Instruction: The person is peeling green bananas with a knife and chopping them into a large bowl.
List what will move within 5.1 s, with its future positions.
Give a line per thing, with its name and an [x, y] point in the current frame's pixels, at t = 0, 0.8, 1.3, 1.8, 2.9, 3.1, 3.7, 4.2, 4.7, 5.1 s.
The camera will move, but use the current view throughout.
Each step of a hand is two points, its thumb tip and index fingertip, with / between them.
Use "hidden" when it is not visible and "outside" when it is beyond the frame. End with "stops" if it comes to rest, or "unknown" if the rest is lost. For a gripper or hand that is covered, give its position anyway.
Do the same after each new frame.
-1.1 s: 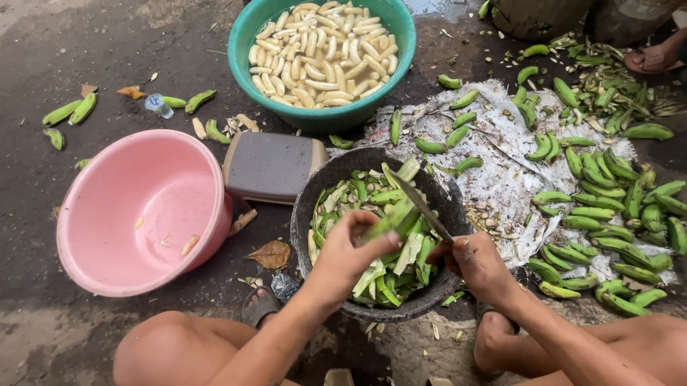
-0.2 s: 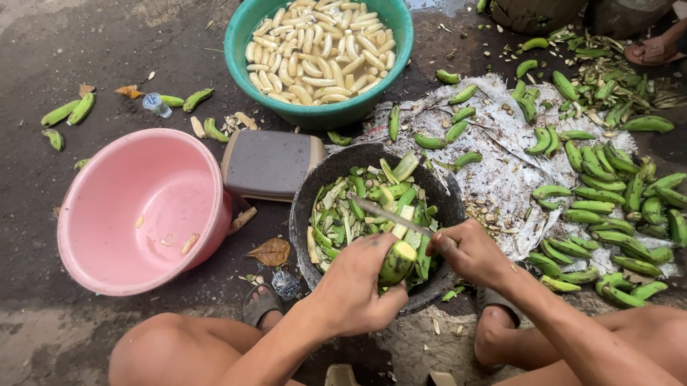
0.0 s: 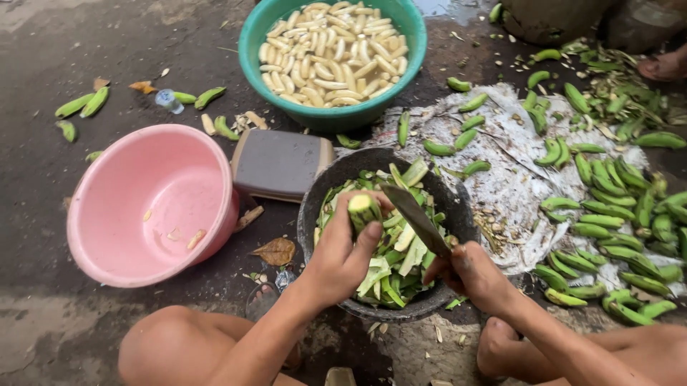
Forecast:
large cleaver knife: [419, 223] [407, 236] [404, 231] [400, 225] [392, 234] [440, 197] [414, 163] [438, 158] [503, 143] [440, 154]
green banana: [364, 214] [347, 212] [344, 204] [351, 211] [359, 210] [368, 212] [389, 225] [401, 223] [386, 218] [350, 194]
left hand: [376, 226]/[384, 211] [366, 217]/[358, 194] [341, 207]/[355, 190] [329, 201]/[362, 195] [329, 186]/[368, 190] [344, 192]/[384, 192] [368, 205]/[382, 245] [426, 225]/[398, 199] [385, 202]/[380, 193] [365, 198]/[350, 174]
right hand: [455, 246]/[426, 288] [440, 264]/[421, 306] [434, 248]/[415, 299] [431, 246]/[412, 299] [424, 245]/[419, 289] [424, 262]/[411, 277] [399, 247]/[401, 244] [412, 227]/[425, 260] [431, 207]/[429, 226] [423, 215]/[422, 220]

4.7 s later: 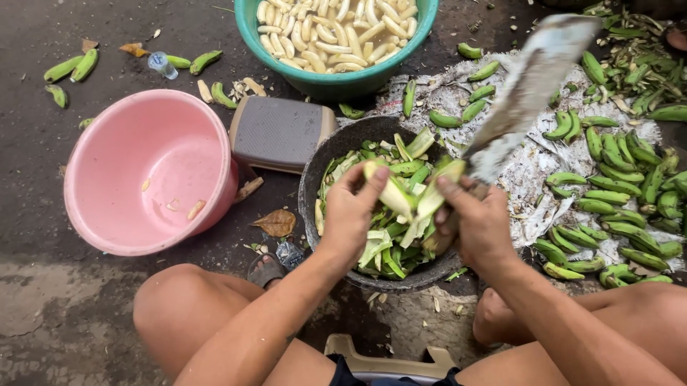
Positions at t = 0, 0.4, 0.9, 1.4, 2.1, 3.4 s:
large cleaver knife: [521, 113] [451, 124] [439, 141] [395, 207] [405, 204] [404, 194]
green banana: [391, 191] [354, 164] [409, 216] [334, 172] [346, 192] [340, 171]
left hand: [391, 174]/[386, 165] [371, 169]/[356, 143] [408, 205]/[407, 176] [349, 174]/[342, 141] [350, 189]/[361, 169] [349, 173]/[348, 140]
right hand: [439, 180]/[436, 200] [430, 189]/[428, 195] [416, 219]/[416, 224] [439, 232]/[407, 271] [445, 223]/[434, 259] [450, 208]/[469, 258]

